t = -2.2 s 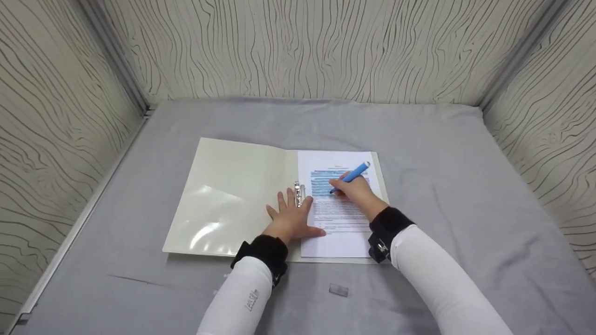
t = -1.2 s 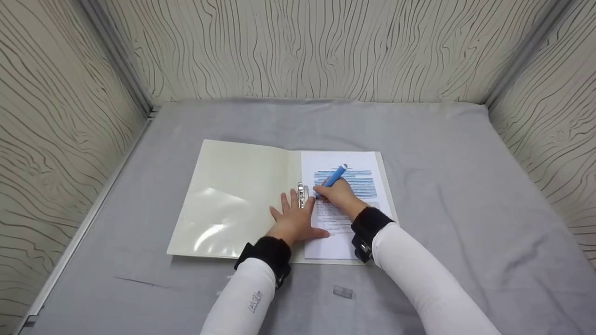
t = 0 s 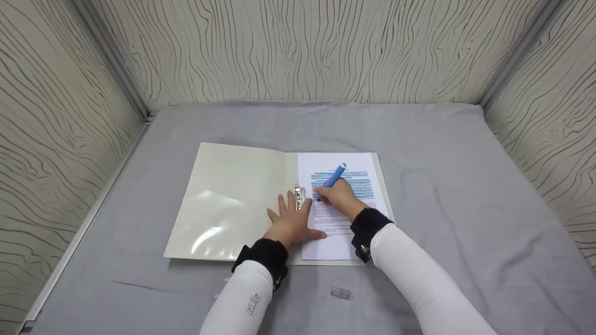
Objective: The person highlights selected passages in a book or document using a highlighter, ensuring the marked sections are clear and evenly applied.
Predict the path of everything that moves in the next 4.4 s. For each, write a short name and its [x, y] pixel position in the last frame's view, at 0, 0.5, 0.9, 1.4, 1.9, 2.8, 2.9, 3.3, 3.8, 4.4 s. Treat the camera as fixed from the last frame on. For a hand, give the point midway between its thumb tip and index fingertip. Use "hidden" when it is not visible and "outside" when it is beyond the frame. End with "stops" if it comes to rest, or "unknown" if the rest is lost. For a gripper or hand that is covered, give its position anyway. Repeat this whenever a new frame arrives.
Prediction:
blue highlighter: [332, 180] [333, 180] [335, 181] [335, 181] [336, 181] [339, 181] [340, 181] stops
right hand: [326, 200] [327, 199] [329, 199] [330, 199] [331, 199] [334, 199] [335, 199] [336, 199] stops

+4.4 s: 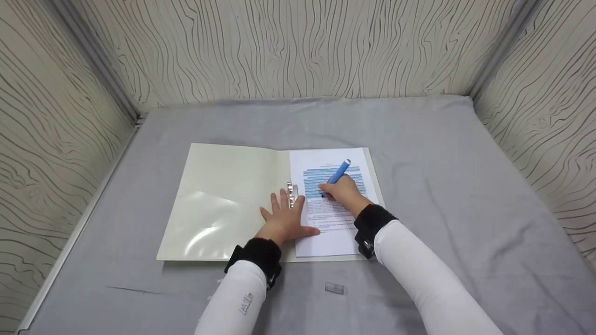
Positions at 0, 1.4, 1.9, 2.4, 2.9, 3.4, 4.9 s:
blue highlighter: [336, 177] [344, 177] [344, 179] [344, 179] [344, 178] [346, 178] [351, 179]
right hand: [332, 194] [336, 194] [337, 187] [339, 189] [339, 191] [340, 192] [346, 191]

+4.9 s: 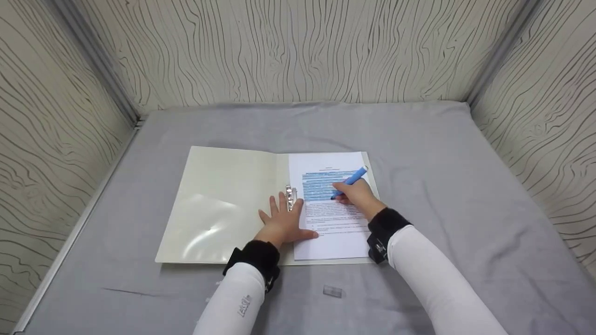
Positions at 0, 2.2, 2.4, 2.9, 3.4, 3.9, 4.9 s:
blue highlighter: [349, 182] [357, 182] [359, 181] [361, 181] [362, 181] [364, 182] [367, 182]
right hand: [344, 194] [352, 193] [353, 193] [355, 194] [357, 193] [358, 194] [362, 194]

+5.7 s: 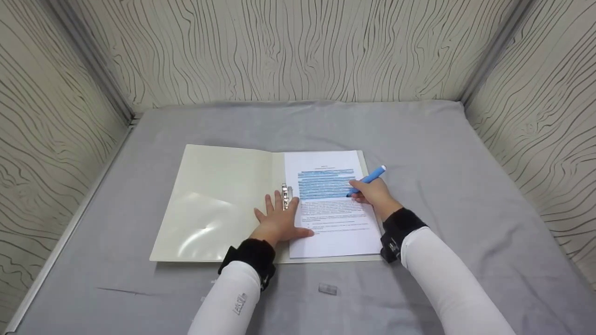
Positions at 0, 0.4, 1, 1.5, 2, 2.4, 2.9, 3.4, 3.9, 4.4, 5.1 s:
blue highlighter: [366, 181] [368, 181] [371, 180] [373, 180] [377, 180] [378, 180] [380, 181] [371, 179] [326, 184] stops
right hand: [360, 192] [362, 193] [366, 192] [367, 193] [371, 192] [372, 192] [373, 193] [362, 189] [320, 196] stops

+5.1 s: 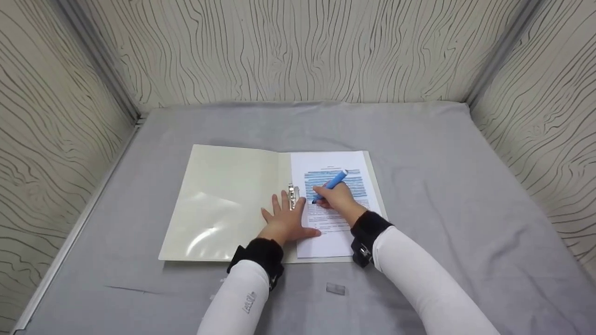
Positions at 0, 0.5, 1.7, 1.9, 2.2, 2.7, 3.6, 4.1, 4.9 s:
blue highlighter: [331, 185] [332, 185] [339, 185] [340, 186] [341, 186] [343, 186] [347, 186] stops
right hand: [325, 198] [328, 198] [334, 198] [334, 198] [336, 198] [337, 198] [341, 198] [343, 198] [346, 198]

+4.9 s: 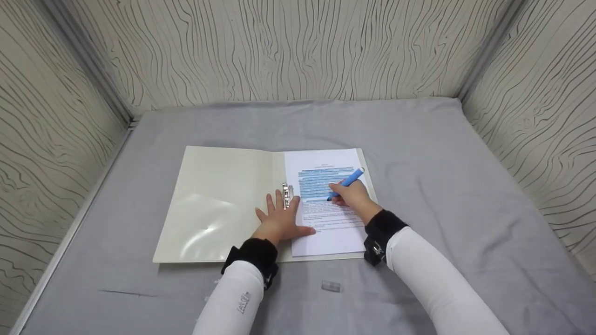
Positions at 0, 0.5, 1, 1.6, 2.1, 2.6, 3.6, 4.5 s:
blue highlighter: [346, 183] [348, 184] [350, 183] [354, 183] [357, 183] [361, 183] [366, 182] [370, 182]
right hand: [341, 195] [343, 195] [345, 195] [349, 195] [352, 194] [355, 194] [361, 194] [365, 193]

